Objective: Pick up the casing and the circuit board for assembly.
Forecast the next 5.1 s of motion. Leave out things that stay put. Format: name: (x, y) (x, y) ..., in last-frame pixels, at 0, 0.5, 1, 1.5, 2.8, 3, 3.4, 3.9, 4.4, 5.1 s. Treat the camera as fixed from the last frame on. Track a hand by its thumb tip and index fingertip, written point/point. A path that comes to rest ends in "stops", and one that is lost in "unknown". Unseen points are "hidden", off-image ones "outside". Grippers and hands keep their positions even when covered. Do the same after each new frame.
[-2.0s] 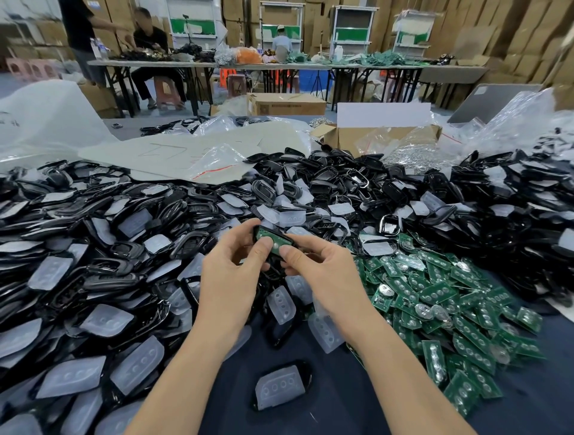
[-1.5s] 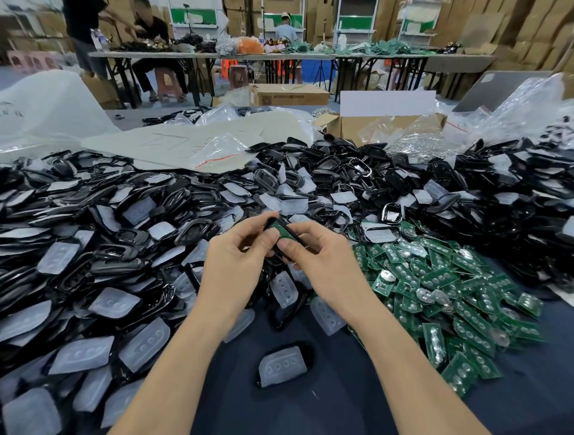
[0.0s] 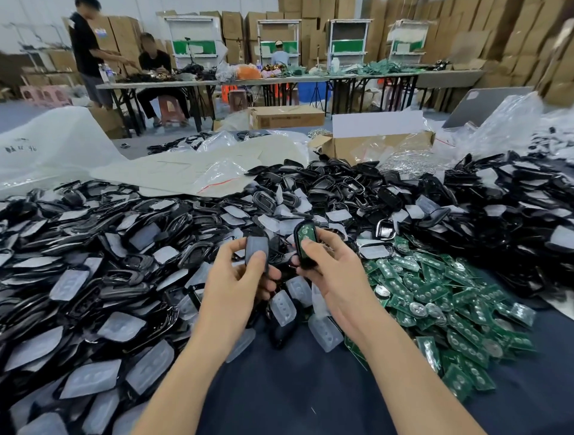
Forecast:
black key fob casing with green circuit board: (306, 243) (304, 246) (292, 255) (287, 260) (278, 262) (277, 260) (280, 254) (282, 250) (282, 248) (278, 256)
black casing half with translucent button pad: (257, 248) (253, 251) (266, 254) (263, 254) (268, 254) (271, 256) (276, 252) (278, 248) (279, 247) (277, 256)
left hand: (261, 252)/(257, 242) (259, 253)/(251, 241) (271, 260)/(265, 244) (268, 261)/(263, 242) (269, 266)/(268, 232) (267, 267)/(271, 231) (273, 271)/(280, 237) (273, 266)/(279, 253) (274, 264)/(279, 256) (278, 274)/(268, 257)
right hand: (300, 242)/(303, 230) (296, 242)/(285, 243) (285, 254)/(279, 255) (283, 264)/(275, 266) (275, 253)/(263, 270) (274, 255)/(263, 270) (274, 251)/(260, 261) (278, 249)/(264, 248) (280, 247)/(263, 246) (280, 248)/(273, 239)

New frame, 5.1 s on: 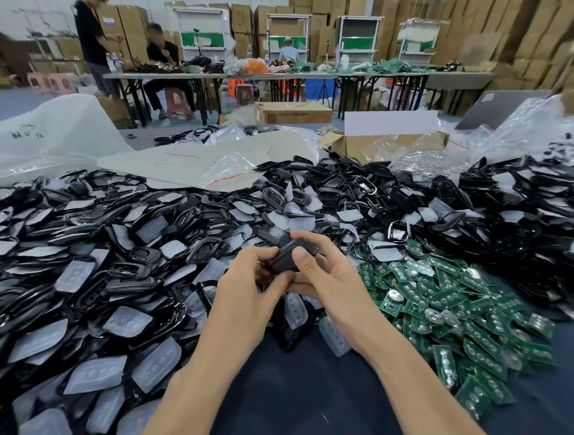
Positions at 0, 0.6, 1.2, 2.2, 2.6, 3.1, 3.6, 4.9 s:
black key fob casing with green circuit board: (291, 256) (293, 251) (290, 252) (289, 251) (286, 252) (283, 249) (285, 255) (278, 255)
black casing half with translucent button pad: (291, 255) (293, 251) (289, 252) (288, 251) (285, 252) (283, 249) (285, 255) (278, 255)
left hand: (289, 274)/(281, 256) (279, 259)/(283, 241) (275, 261)/(279, 243) (281, 254)/(288, 239) (273, 258)/(284, 243) (265, 249)/(274, 243) (291, 260)/(290, 248) (272, 259)/(281, 246)
right hand: (294, 248)/(287, 238) (303, 248)/(294, 240) (300, 248)/(293, 239) (299, 252)/(292, 243) (292, 254)/(286, 242) (295, 248)/(284, 226) (296, 252)/(295, 240) (288, 258)/(299, 255)

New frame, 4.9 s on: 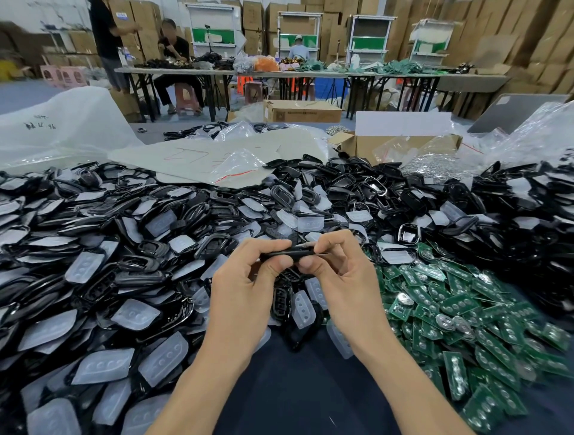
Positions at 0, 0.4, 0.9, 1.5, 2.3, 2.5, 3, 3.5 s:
black key fob casing with green circuit board: (289, 254) (285, 266) (294, 263) (293, 260) (293, 255) stops
black casing half with translucent button pad: (289, 254) (285, 266) (294, 263) (293, 260) (293, 255) stops
left hand: (283, 257)/(292, 245) (278, 252)/(299, 250) (293, 246)/(300, 245) (291, 247)/(302, 248) (292, 260)/(303, 246) (306, 259)/(307, 246) (291, 254)/(305, 246) (294, 251)/(307, 245)
right hand: (298, 257)/(311, 254) (301, 252)/(298, 248) (299, 254)/(304, 256) (299, 255)/(305, 259) (308, 250)/(313, 257) stops

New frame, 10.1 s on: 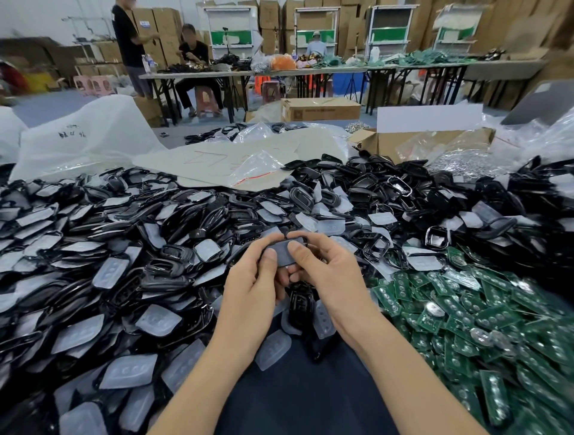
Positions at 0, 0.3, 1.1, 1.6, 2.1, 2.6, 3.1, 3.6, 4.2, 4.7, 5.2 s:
black casing half with translucent button pad: (284, 252) (283, 255) (282, 259) (284, 258) (284, 258) (305, 301) (323, 391) stops
green circuit board: hidden hidden hidden hidden hidden hidden hidden hidden (388, 278) (263, 222) (253, 233)
left hand: (271, 249)/(291, 235) (288, 257)/(292, 239) (277, 250)/(290, 246) (272, 248)/(295, 248) (268, 249)/(290, 247) (289, 292)/(314, 291) (301, 357)/(305, 362) (373, 284)/(369, 279) (392, 278)/(388, 280) (265, 223)/(273, 232) (241, 219)/(264, 219)
right hand: (289, 246)/(284, 239) (290, 249)/(286, 244) (287, 254)/(284, 249) (290, 252)/(287, 250) (292, 253)/(286, 250) (324, 267)/(312, 259) (422, 298)/(413, 278) (430, 248)/(418, 233) (393, 239)/(388, 235) (377, 219)/(376, 214) (344, 199)/(347, 184)

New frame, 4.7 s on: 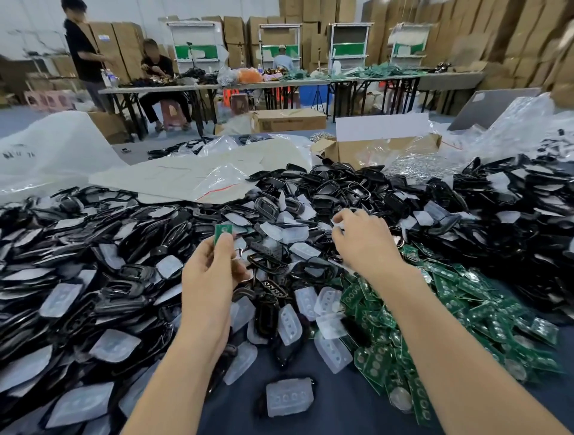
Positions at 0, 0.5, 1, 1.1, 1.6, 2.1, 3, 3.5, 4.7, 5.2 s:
green circuit board: (223, 234) (215, 246) (227, 256) (227, 251) (228, 245) (233, 239) (258, 239) (260, 237) (277, 250) (278, 251)
black key fob casing half: hidden hidden hidden hidden (339, 216) (344, 192) (313, 254) (301, 248) (284, 243) (283, 246)
left hand: (226, 234)/(234, 243) (201, 233)/(226, 231) (227, 255)/(216, 225) (228, 252)/(215, 224) (230, 243)/(220, 223) (235, 238)/(234, 225) (256, 243)/(256, 229) (251, 237)/(260, 231) (265, 248)/(262, 242) (266, 248)/(262, 244)
right hand: (337, 224)/(336, 219) (307, 206)/(310, 191) (318, 213)/(319, 201) (326, 197)/(324, 203) (337, 223)/(333, 222) (344, 178)/(331, 174) (303, 252)/(301, 236) (305, 249)/(295, 234) (295, 251)/(285, 235) (290, 254)/(280, 238)

